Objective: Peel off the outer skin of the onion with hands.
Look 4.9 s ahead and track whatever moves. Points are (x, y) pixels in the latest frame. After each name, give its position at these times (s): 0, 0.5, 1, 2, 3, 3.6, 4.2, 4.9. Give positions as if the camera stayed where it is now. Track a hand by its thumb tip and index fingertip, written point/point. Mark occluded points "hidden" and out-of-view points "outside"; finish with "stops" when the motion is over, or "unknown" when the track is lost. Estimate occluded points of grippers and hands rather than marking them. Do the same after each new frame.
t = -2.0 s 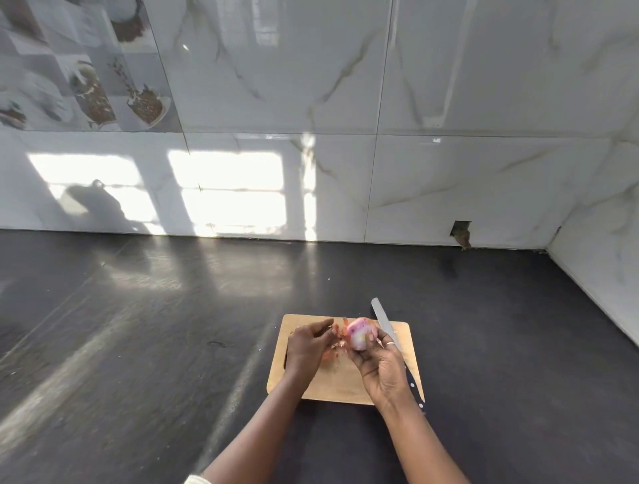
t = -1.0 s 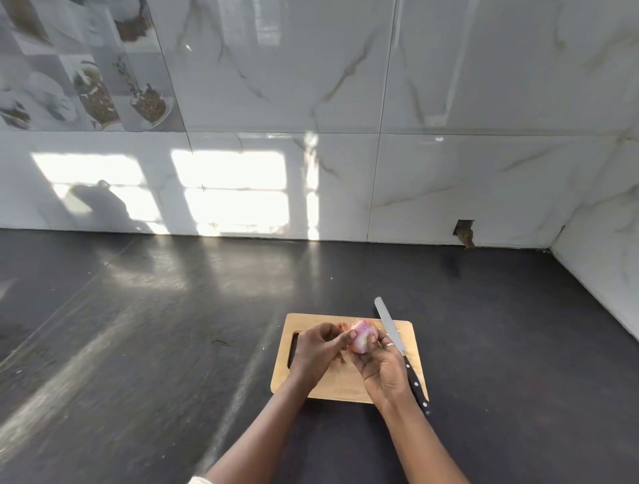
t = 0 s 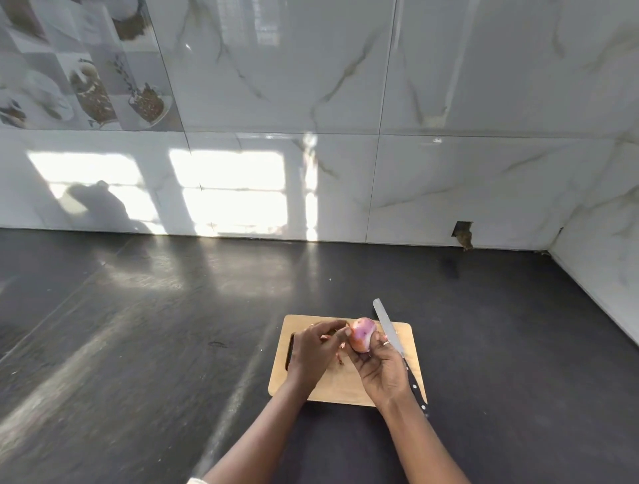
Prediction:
left hand: (348, 329)/(348, 322) (351, 334)/(353, 321) (334, 335)/(341, 322) (338, 337)/(347, 327) (346, 344)/(337, 349) (341, 337)/(348, 334) (345, 332)/(357, 331) (344, 328)/(349, 338)
right hand: (365, 325)/(358, 327) (363, 343)/(363, 327) (366, 341)/(364, 328) (371, 345)/(360, 324) (357, 337)/(358, 330) (362, 341)/(362, 326) (358, 332)/(358, 320) (351, 334)/(359, 321)

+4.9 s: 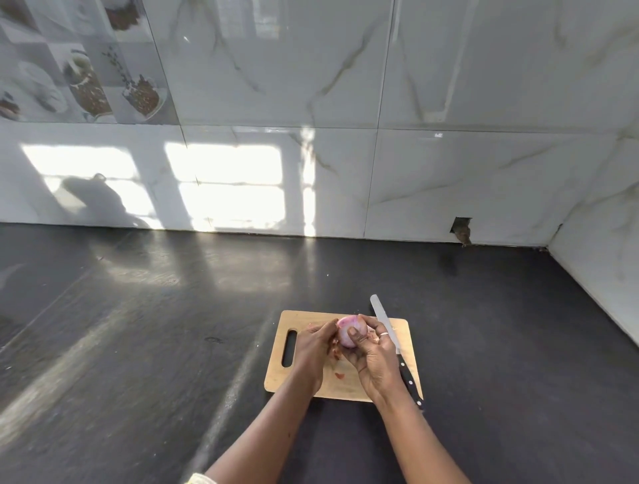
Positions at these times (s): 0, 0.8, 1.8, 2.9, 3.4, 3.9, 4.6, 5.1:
left hand: (340, 324)/(345, 334) (342, 323)/(352, 327) (340, 325)/(354, 318) (345, 328)/(344, 318) (342, 326)/(342, 319) (342, 327)/(346, 320) (338, 327)/(342, 321) (347, 336)/(349, 318)
right hand: (347, 329)/(355, 317) (346, 328)/(354, 312) (353, 323)/(358, 313) (354, 317)/(361, 319) (353, 316)/(362, 319) (355, 316)/(362, 320) (355, 318)/(361, 320) (363, 318)/(354, 320)

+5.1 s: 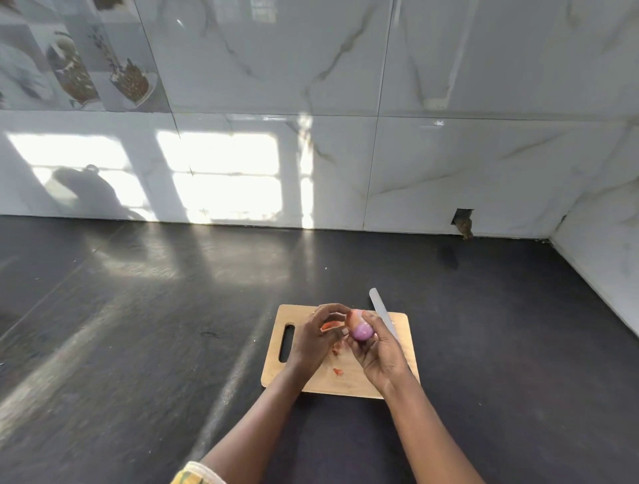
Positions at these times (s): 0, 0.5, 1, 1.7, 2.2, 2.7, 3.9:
left hand: (346, 331)/(348, 313) (348, 333)/(350, 322) (347, 331)/(352, 319) (347, 332)/(354, 327) (345, 334)/(352, 321) (327, 333)/(336, 329) (343, 330)/(343, 319)

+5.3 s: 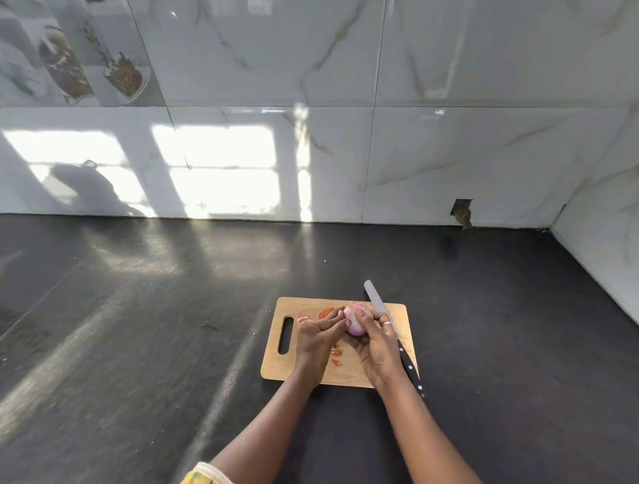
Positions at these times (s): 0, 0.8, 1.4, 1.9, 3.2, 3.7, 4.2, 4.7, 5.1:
left hand: (349, 323)/(350, 312) (345, 319)/(348, 310) (344, 317)/(346, 309) (345, 321)/(347, 309) (333, 323)/(335, 319) (347, 317)/(347, 308) (347, 319)/(349, 310) (343, 321)/(349, 312) (348, 318)/(349, 313)

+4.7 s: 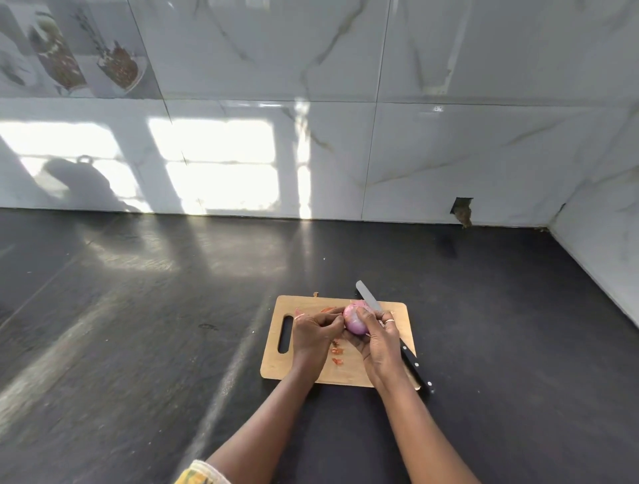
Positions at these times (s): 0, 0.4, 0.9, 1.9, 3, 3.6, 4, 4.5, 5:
left hand: (343, 319)/(350, 311) (349, 316)/(350, 312) (349, 314)/(353, 310) (345, 309)/(351, 310) (353, 310)/(363, 310) (347, 316)/(361, 317) (343, 303)/(350, 319) (349, 316)/(350, 326) (338, 319)/(344, 328)

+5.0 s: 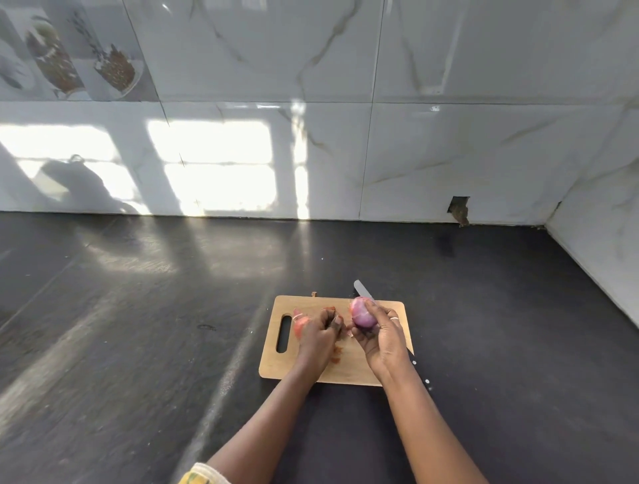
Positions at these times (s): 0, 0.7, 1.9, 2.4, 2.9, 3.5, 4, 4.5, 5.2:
left hand: (336, 318)/(342, 327) (354, 311)/(357, 304) (354, 309)/(355, 301) (359, 310)/(357, 302) (355, 309)/(359, 306) (338, 312)/(339, 309) (348, 311)/(352, 303) (351, 320)/(348, 306) (359, 318)/(353, 304)
right hand: (364, 301)/(369, 305) (367, 302)/(360, 296) (367, 300)/(359, 291) (367, 302)/(361, 295) (366, 303)/(363, 294) (366, 321)/(360, 299) (374, 302)/(357, 295) (371, 300)/(352, 304) (371, 300)/(352, 301)

